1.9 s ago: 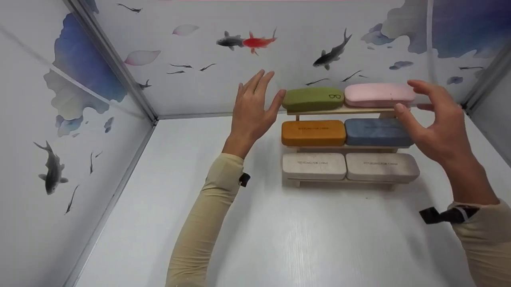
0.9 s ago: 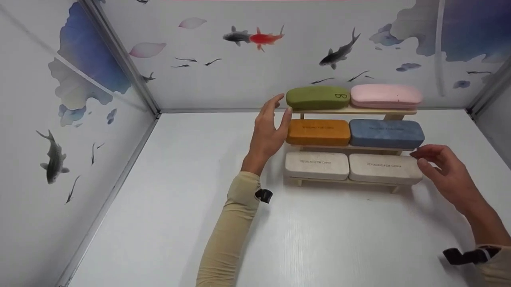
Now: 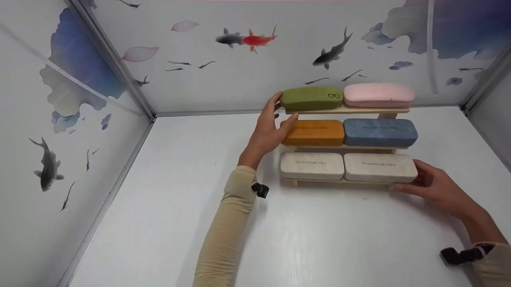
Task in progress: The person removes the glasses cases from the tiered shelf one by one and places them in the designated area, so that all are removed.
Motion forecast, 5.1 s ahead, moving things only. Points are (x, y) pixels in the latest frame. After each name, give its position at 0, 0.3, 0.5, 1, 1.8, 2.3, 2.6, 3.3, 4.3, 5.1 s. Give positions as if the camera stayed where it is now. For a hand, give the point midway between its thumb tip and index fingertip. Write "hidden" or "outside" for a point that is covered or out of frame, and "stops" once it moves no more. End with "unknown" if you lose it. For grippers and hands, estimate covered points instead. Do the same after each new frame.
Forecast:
cream glasses case: (312, 166) (312, 166) (312, 166) (312, 166) (312, 166) (312, 166) (312, 165) (312, 165) (275, 161) (260, 146)
left hand: (293, 104) (294, 103) (295, 102) (294, 100) (287, 128) (292, 148) (295, 164) (296, 166) (260, 160) (248, 148)

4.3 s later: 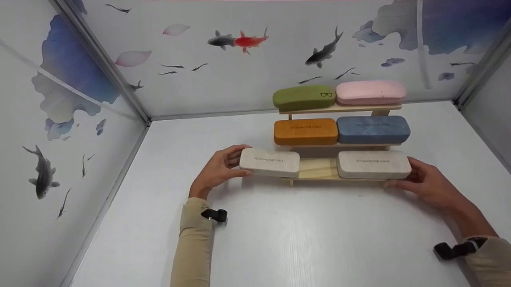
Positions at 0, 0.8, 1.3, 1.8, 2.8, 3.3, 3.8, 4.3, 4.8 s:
cream glasses case: (270, 162) (255, 147) (255, 139) (254, 136) stops
left hand: (256, 161) (243, 149) (247, 140) (244, 138) (237, 134) (244, 127) (270, 125) (303, 149) (320, 164)

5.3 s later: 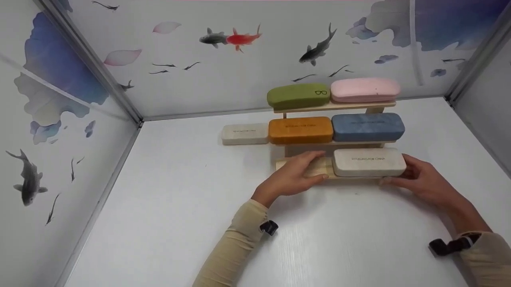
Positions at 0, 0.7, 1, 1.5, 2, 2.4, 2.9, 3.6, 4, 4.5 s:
cream glasses case: (370, 162) (370, 162) (369, 162) (369, 162) (368, 162) (365, 163) (362, 165) (344, 170) (332, 168) (308, 171)
left hand: (328, 165) (339, 161) (344, 162) (346, 162) (346, 165) (344, 166) (341, 166) (323, 169) (312, 168) (289, 170)

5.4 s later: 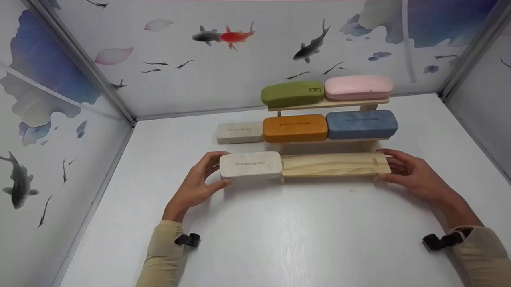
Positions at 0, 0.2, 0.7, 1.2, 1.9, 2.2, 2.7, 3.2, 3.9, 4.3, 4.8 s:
cream glasses case: (251, 165) (242, 160) (221, 148) (206, 138) (189, 138) (188, 142) (191, 139) stops
left hand: (234, 167) (226, 164) (208, 153) (193, 144) (177, 144) (177, 147) (177, 143) (183, 143) (182, 140) (186, 130) (226, 117)

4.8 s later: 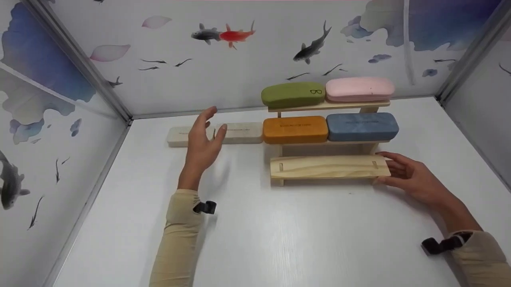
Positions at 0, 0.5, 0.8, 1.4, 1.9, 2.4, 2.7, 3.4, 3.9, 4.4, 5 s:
orange glasses case: (295, 129) (295, 129) (295, 129) (295, 129) (295, 129) (294, 130) (291, 130) (283, 133) (263, 137) (243, 138) (235, 146)
left hand: (225, 118) (260, 118) (269, 120) (278, 127) (279, 129) (277, 131) (274, 132) (266, 134) (247, 137) (228, 140) (221, 146)

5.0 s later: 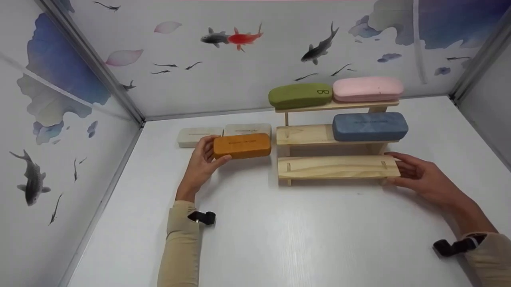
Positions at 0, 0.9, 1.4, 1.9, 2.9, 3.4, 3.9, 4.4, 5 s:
orange glasses case: (242, 146) (248, 156) stops
left hand: (229, 147) (238, 156) (238, 158) (238, 157) (266, 140) (303, 140) (328, 134) (342, 131) (347, 126)

